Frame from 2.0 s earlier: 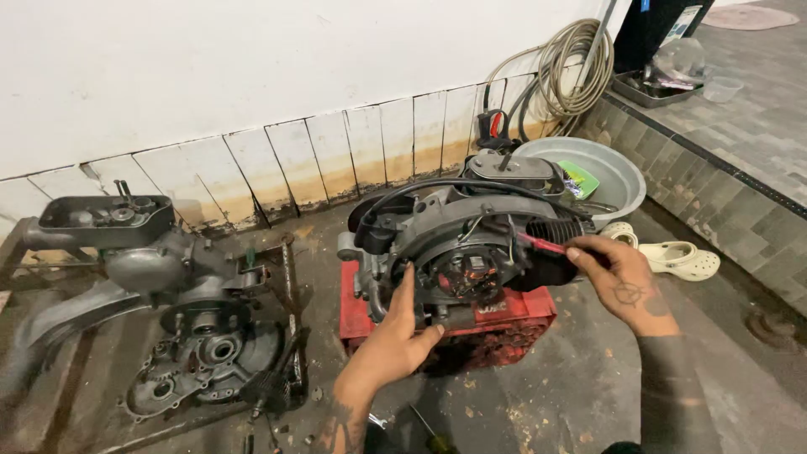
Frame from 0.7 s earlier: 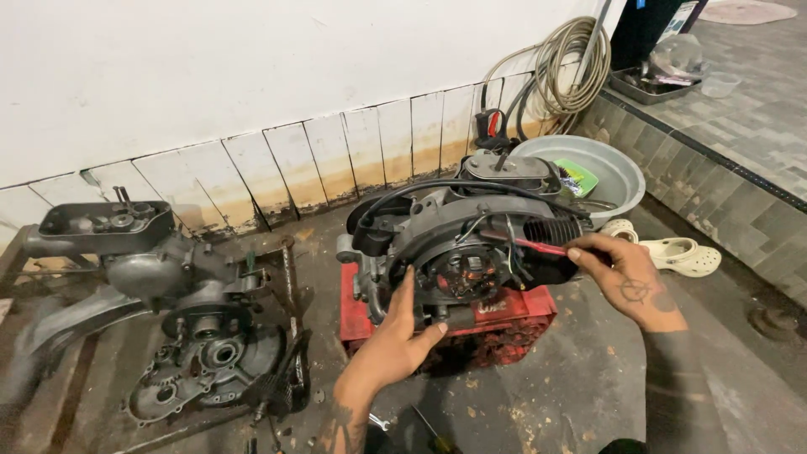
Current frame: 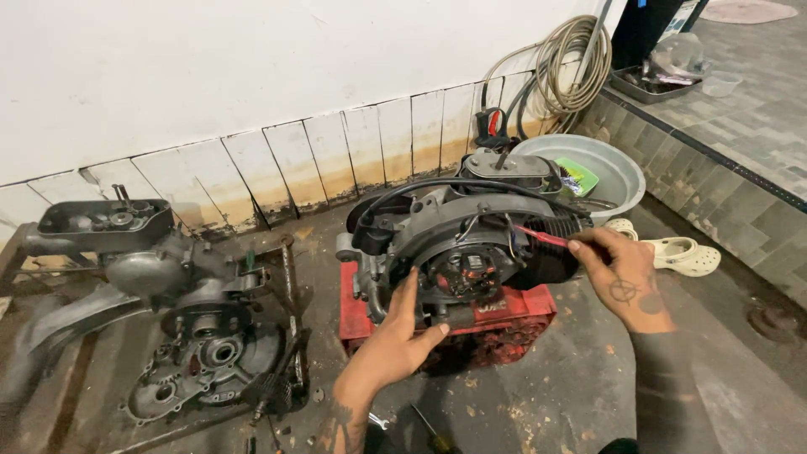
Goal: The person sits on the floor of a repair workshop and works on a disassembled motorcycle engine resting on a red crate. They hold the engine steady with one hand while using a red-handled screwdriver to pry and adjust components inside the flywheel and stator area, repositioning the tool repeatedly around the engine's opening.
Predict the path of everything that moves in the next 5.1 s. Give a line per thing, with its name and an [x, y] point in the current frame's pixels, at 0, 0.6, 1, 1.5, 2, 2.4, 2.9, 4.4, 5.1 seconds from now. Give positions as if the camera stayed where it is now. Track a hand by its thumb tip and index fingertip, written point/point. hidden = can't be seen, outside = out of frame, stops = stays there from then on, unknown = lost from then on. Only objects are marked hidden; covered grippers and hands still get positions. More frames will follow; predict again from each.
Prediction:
slim red-handled tool: [550, 238] [539, 244] [552, 241] [538, 241] [542, 241] [534, 242] [529, 241] [546, 242] [536, 245]
right hand: [577, 250]/[573, 241] [574, 252]/[569, 244] [581, 252]/[579, 244] [566, 251]/[564, 240] [573, 247]/[571, 239] [562, 252]/[561, 241] [556, 249]/[554, 243] [580, 253]/[577, 242] [572, 255]/[571, 243]

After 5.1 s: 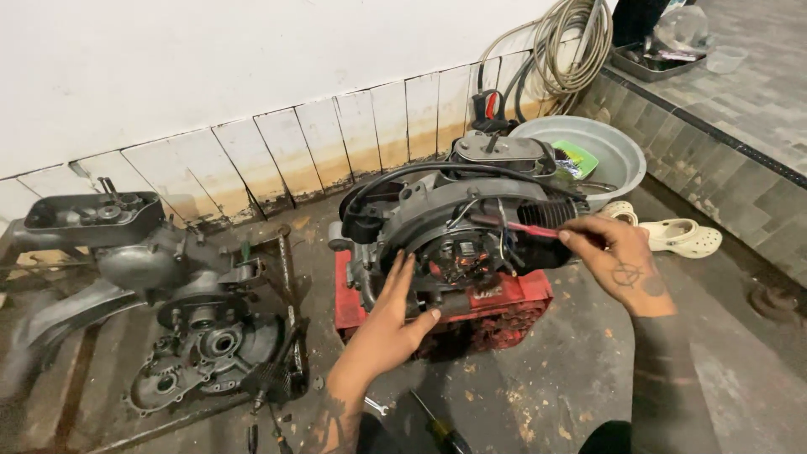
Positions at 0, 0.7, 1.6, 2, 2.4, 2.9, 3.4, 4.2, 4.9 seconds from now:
slim red-handled tool: [532, 230] [536, 228] [532, 232] [559, 229] [559, 233] [537, 229] [534, 231] [531, 227] [547, 226]
right hand: [569, 239]/[567, 227] [563, 238]/[562, 228] [561, 241]/[559, 230] [586, 243]/[589, 229] [586, 247]/[586, 239] [563, 240]/[564, 233] [562, 242]/[558, 236] [557, 237]/[555, 229] [572, 238]/[573, 229]

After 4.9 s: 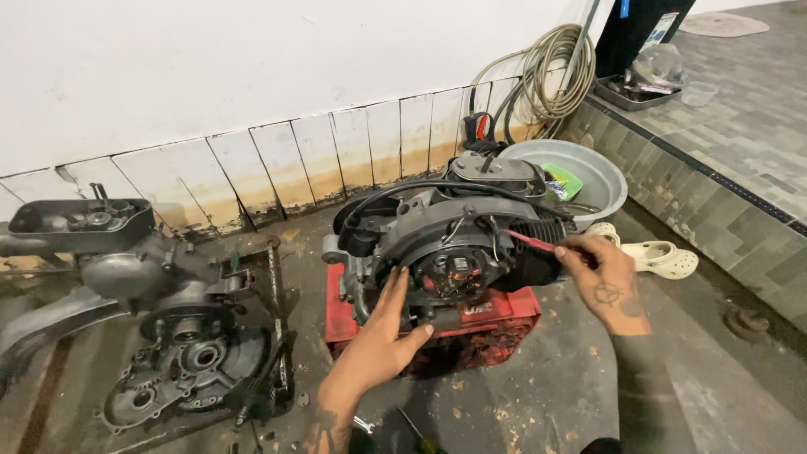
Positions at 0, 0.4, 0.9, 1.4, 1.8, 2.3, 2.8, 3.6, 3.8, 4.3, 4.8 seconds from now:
slim red-handled tool: [537, 243] [523, 250] [518, 245] [529, 244] [527, 244] [540, 244] [550, 245] [545, 246] [527, 246] [543, 255] [541, 249]
left hand: [425, 330]/[404, 272] [427, 332]/[405, 274] [427, 332]/[406, 274] [427, 332]/[405, 275] [426, 332]/[405, 274] [429, 332]/[407, 273] [429, 335]/[407, 275] [429, 339]/[407, 277] [427, 339]/[406, 277] [427, 342]/[408, 284] [428, 346]/[410, 292]
right hand: [561, 255]/[562, 247] [551, 259]/[550, 251] [538, 257]/[541, 252] [555, 257]/[564, 253] [553, 257]/[561, 251] [562, 255]/[572, 250] [574, 258]/[581, 248] [572, 258]/[573, 252] [551, 256]/[557, 251] [572, 269]/[580, 279] [563, 261]/[566, 258]

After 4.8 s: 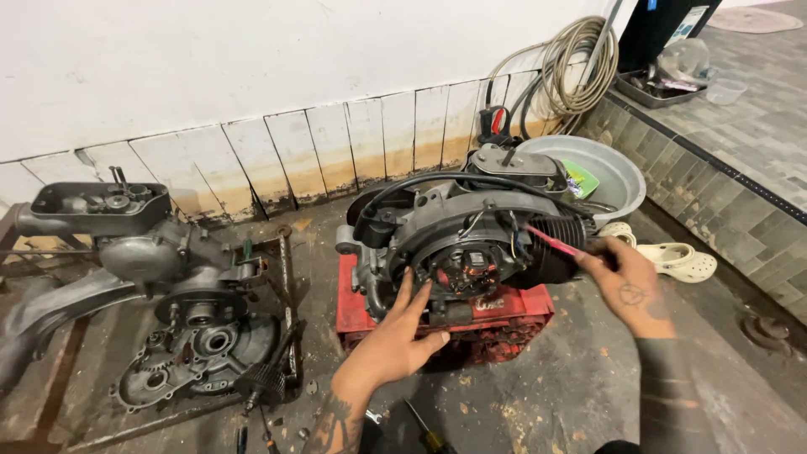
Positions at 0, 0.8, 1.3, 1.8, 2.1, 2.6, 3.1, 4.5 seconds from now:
left hand: [441, 340]/[425, 285] [442, 340]/[427, 286] [445, 334]/[435, 275] [451, 320]/[439, 262] [450, 321]/[438, 263] [448, 323]/[439, 266] [447, 326]/[438, 269] [448, 329]/[439, 274]
right hand: [582, 259]/[585, 256] [572, 258]/[576, 257] [570, 254]/[576, 250] [580, 256]/[587, 254] [574, 255]/[581, 257] [582, 254]/[594, 249] [565, 257]/[577, 249] [577, 255]/[590, 250]

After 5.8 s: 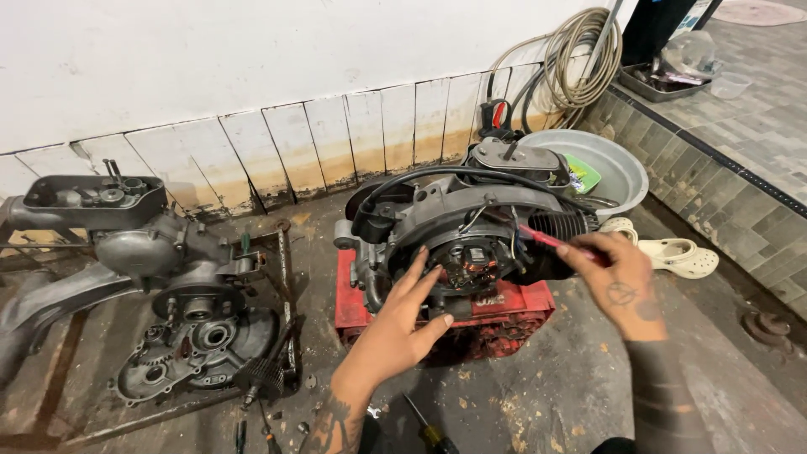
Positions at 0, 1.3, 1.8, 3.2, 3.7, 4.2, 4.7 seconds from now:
slim red-handled tool: [543, 238] [545, 242] [545, 244] [562, 241] [557, 239] [557, 240] [542, 239]
right hand: [563, 253]/[571, 245] [568, 256]/[572, 250] [571, 262]/[574, 255] [588, 261]/[591, 259] [580, 257]/[588, 248] [569, 254]/[581, 242] [562, 250]/[569, 248]

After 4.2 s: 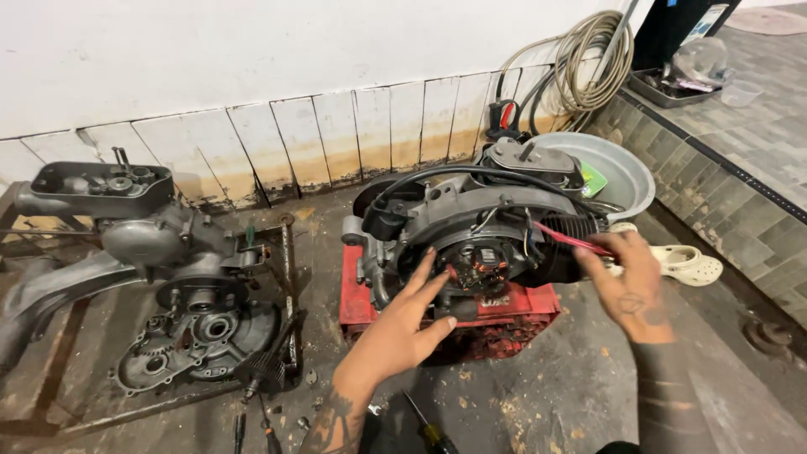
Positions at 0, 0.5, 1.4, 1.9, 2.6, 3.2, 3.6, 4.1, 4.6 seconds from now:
slim red-handled tool: [567, 240] [552, 239] [554, 239] [553, 234] [547, 239] [544, 241] [545, 242] [551, 246] [552, 249]
right hand: [580, 254]/[591, 243] [573, 250]/[579, 248] [576, 252]/[584, 249] [572, 248]/[580, 243] [567, 255]/[573, 253] [563, 255]/[571, 254] [564, 259]/[573, 255] [572, 266]/[582, 268] [578, 271]/[585, 267]

